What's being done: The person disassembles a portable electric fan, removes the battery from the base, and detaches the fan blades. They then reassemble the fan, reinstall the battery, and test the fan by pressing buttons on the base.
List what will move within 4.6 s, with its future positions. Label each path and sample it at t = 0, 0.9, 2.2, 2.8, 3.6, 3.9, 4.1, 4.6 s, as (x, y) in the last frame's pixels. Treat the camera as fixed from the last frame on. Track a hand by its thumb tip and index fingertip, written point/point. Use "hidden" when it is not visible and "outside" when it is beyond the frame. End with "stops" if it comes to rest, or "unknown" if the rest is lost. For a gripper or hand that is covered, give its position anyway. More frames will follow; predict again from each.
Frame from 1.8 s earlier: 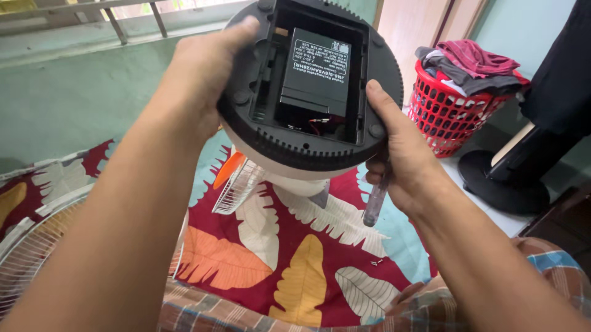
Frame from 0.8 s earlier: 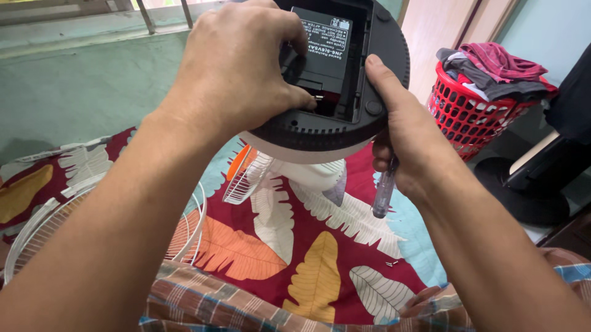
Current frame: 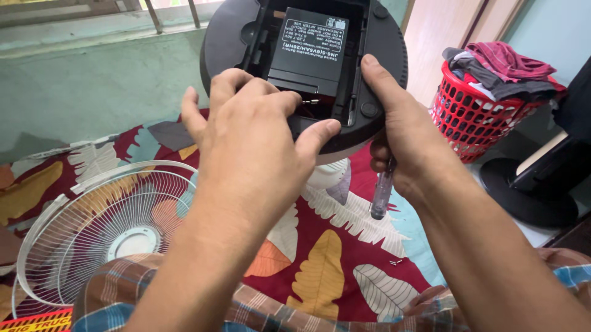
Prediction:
white and orange table fan: (309, 88) (321, 110) (316, 126) (292, 139) (288, 114) (288, 99) (289, 92) (292, 98)
clear-handled screwdriver: (382, 192) (381, 222) hidden (382, 257) (382, 236) (386, 192) (384, 186) (385, 186)
left hand: (332, 128)/(298, 108) (317, 86)/(279, 62) (381, 182)/(358, 129) (245, 122)/(182, 78) (219, 149)/(210, 93) (191, 86)/(178, 55) (284, 136)/(242, 104) (286, 181)/(278, 114)
right hand: (373, 59)/(371, 115) (363, 103)/(361, 150) (406, 170)/(373, 181) (356, 151)/(353, 187) (356, 116)/(363, 160) (361, 64)/(368, 120) (357, 53)/(359, 108) (357, 54)/(372, 113)

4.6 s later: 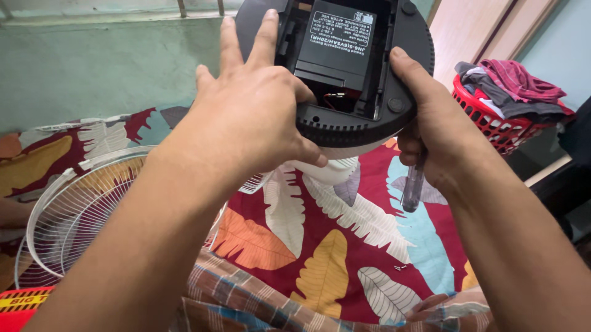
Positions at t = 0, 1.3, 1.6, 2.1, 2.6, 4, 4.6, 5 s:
white and orange table fan: (331, 88) (344, 78) (355, 83) (350, 83) (344, 111) (365, 139) (313, 138) (328, 115)
orange fan blade: hidden hidden hidden hidden hidden (236, 56) (226, 78) (237, 82)
white blade cap nut: hidden hidden hidden hidden hidden (221, 84) (208, 87) (237, 87)
clear-handled screwdriver: (414, 184) (418, 191) (417, 191) (418, 194) (420, 238) (496, 294) (402, 288) (391, 276)
left hand: (316, 170)/(313, 102) (342, 104)/(327, 92) (328, 95)/(328, 77) (347, 101)/(335, 78) (233, 153)/(253, 175) (381, 155)/(374, 139) (329, 161)/(308, 157) (342, 135)/(325, 135)
right hand: (401, 50)/(408, 110) (404, 58)/(404, 116) (397, 59)/(406, 115) (403, 66)/(406, 121) (417, 124)/(408, 169) (455, 235)/(442, 199) (369, 187)/(368, 201) (379, 197)/(369, 208)

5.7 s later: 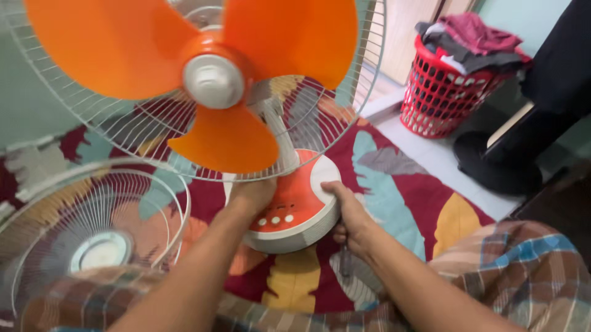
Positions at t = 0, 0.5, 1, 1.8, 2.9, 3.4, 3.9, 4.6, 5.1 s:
white and orange table fan: (275, 134) (278, 168) (283, 165) (288, 175) (304, 218) (297, 211) (287, 217) (293, 218) (279, 211)
orange fan blade: (217, 65) (234, 71) (271, 62) (280, 77) (319, 144) (317, 130) (322, 134) (310, 143) (306, 140)
white blade cap nut: (212, 81) (234, 78) (275, 67) (287, 88) (333, 170) (329, 160) (333, 163) (321, 171) (320, 169)
clear-handled screwdriver: (346, 261) (354, 254) (357, 260) hidden hidden (326, 234) (293, 229) (358, 207) (362, 206)
left hand: (276, 162)/(271, 151) (271, 219)/(272, 214) (278, 213)/(272, 214) (297, 222)/(249, 241) (298, 262)/(304, 259) (271, 246)/(271, 244) (283, 248)/(269, 229) (252, 227)/(250, 221) (259, 190)/(233, 135)
right hand: (327, 179)/(327, 202) (328, 179)/(333, 206) (328, 183)/(327, 209) (311, 219)/(334, 223) (325, 291)/(308, 278) (319, 240)/(325, 230) (293, 234)/(301, 216) (347, 205)/(351, 197) (315, 182)/(303, 198)

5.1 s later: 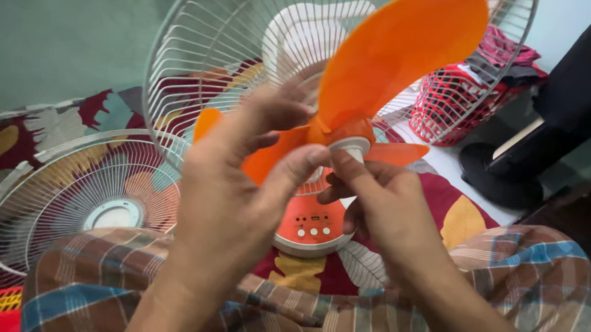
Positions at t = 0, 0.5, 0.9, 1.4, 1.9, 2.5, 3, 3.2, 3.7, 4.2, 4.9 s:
white and orange table fan: (312, 184) (322, 112) (311, 94) (279, 84) (289, 100) (288, 104) (288, 101) (290, 98) (287, 94) (287, 92) (301, 97)
orange fan blade: (342, 120) (355, 135) (329, 126) (343, 113) (351, 116) (348, 114) (349, 117) (345, 118) (344, 118) (345, 120) (347, 130)
white blade cap nut: (349, 150) (355, 163) (360, 167) (351, 158) (352, 158) (351, 158) (349, 162) (349, 160) (351, 162) (369, 172) (388, 214)
clear-handled screwdriver: (384, 190) (387, 189) (391, 192) (366, 244) (391, 239) (366, 230) (369, 239) (376, 240) (370, 244) (378, 250) (402, 251)
left hand: (313, 155)/(294, 99) (306, 154)/(298, 96) (308, 152)/(311, 111) (324, 111)/(336, 119) (340, 129)/(342, 135) (343, 127)/(349, 126) (345, 135)/(345, 133) (345, 130)/(344, 133) (351, 129)/(350, 129) (350, 127)/(351, 120) (366, 168)/(351, 142)
right hand: (347, 161)/(330, 177) (352, 177)/(347, 191) (353, 187)/(363, 182) (373, 158)/(350, 189) (372, 157)/(355, 187) (385, 153)/(340, 180) (387, 158)/(341, 186) (372, 165)/(346, 180) (374, 167)/(339, 183) (394, 165)/(358, 177) (386, 193)/(378, 208)

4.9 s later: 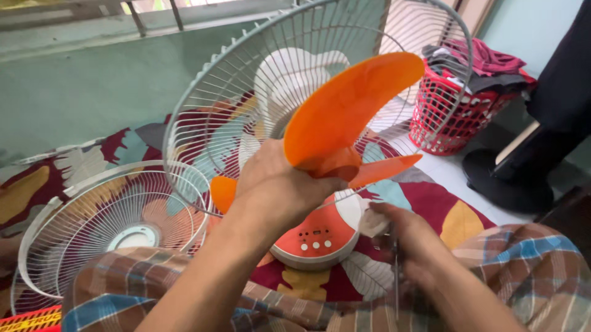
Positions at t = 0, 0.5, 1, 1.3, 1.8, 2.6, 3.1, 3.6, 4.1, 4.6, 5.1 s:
white and orange table fan: (286, 129) (298, 132) (300, 112) (308, 123) (304, 133) (307, 154) (315, 149) (315, 149) (312, 149) (308, 134) (314, 141)
orange fan blade: (331, 152) (343, 160) (345, 160) (357, 165) (328, 180) (342, 275) (367, 247) (338, 242) (324, 220) stops
clear-handled screwdriver: (397, 258) (391, 205) (482, 148) (558, 44) (446, 188) (400, 149) (469, 259) (395, 215) (405, 181) (388, 167) (369, 219)
left hand: (344, 182)/(332, 162) (357, 189)/(342, 164) (346, 199)/(338, 161) (355, 193)/(361, 153) (351, 205)/(341, 185) (338, 275)/(330, 249) (322, 245)/(328, 223) (316, 247)/(323, 226) (293, 210)/(290, 199) (289, 139)/(307, 145) (302, 155)/(316, 165)
right hand: (378, 205)/(372, 219) (374, 204)/(379, 210) (452, 137)/(453, 148) (475, 53)/(467, 36) (350, 162)/(354, 168) (367, 168)/(367, 166) (411, 182)/(398, 204) (368, 219)/(368, 225) (362, 175)/(361, 186) (356, 155)/(348, 143) (341, 157)/(330, 176)

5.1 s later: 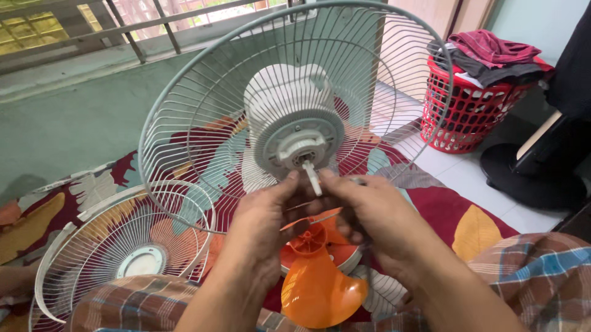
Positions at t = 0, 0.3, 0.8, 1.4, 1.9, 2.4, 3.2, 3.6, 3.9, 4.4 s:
white and orange table fan: (302, 161) (303, 157) (304, 158) (301, 156) (300, 152) (294, 129) (292, 142) (293, 132) stops
orange fan blade: (309, 247) (309, 247) (309, 247) (309, 247) (309, 247) (309, 247) (287, 222) (282, 204) (282, 202) (416, 182)
clear-handled screwdriver: (365, 244) (338, 185) (341, 238) (337, 189) (349, 132) (343, 150) (327, 215) (357, 196) (370, 238) (523, 214)
left hand: (290, 177)/(306, 186) (300, 167)/(317, 166) (306, 160)/(325, 161) (302, 161)/(307, 167) (290, 132)/(277, 125) (267, 85)/(267, 71) (298, 157)/(263, 172) (294, 136)/(264, 147) (290, 132)/(265, 138) (278, 141)/(270, 151)
right hand: (330, 177)/(321, 197) (306, 192)/(310, 195) (320, 179)/(311, 198) (311, 180)/(311, 207) (320, 133)/(320, 127) (328, 155)/(329, 156) (302, 220)/(315, 214) (337, 201)/(359, 199) (347, 189)/(348, 197) (494, 153)/(504, 167)

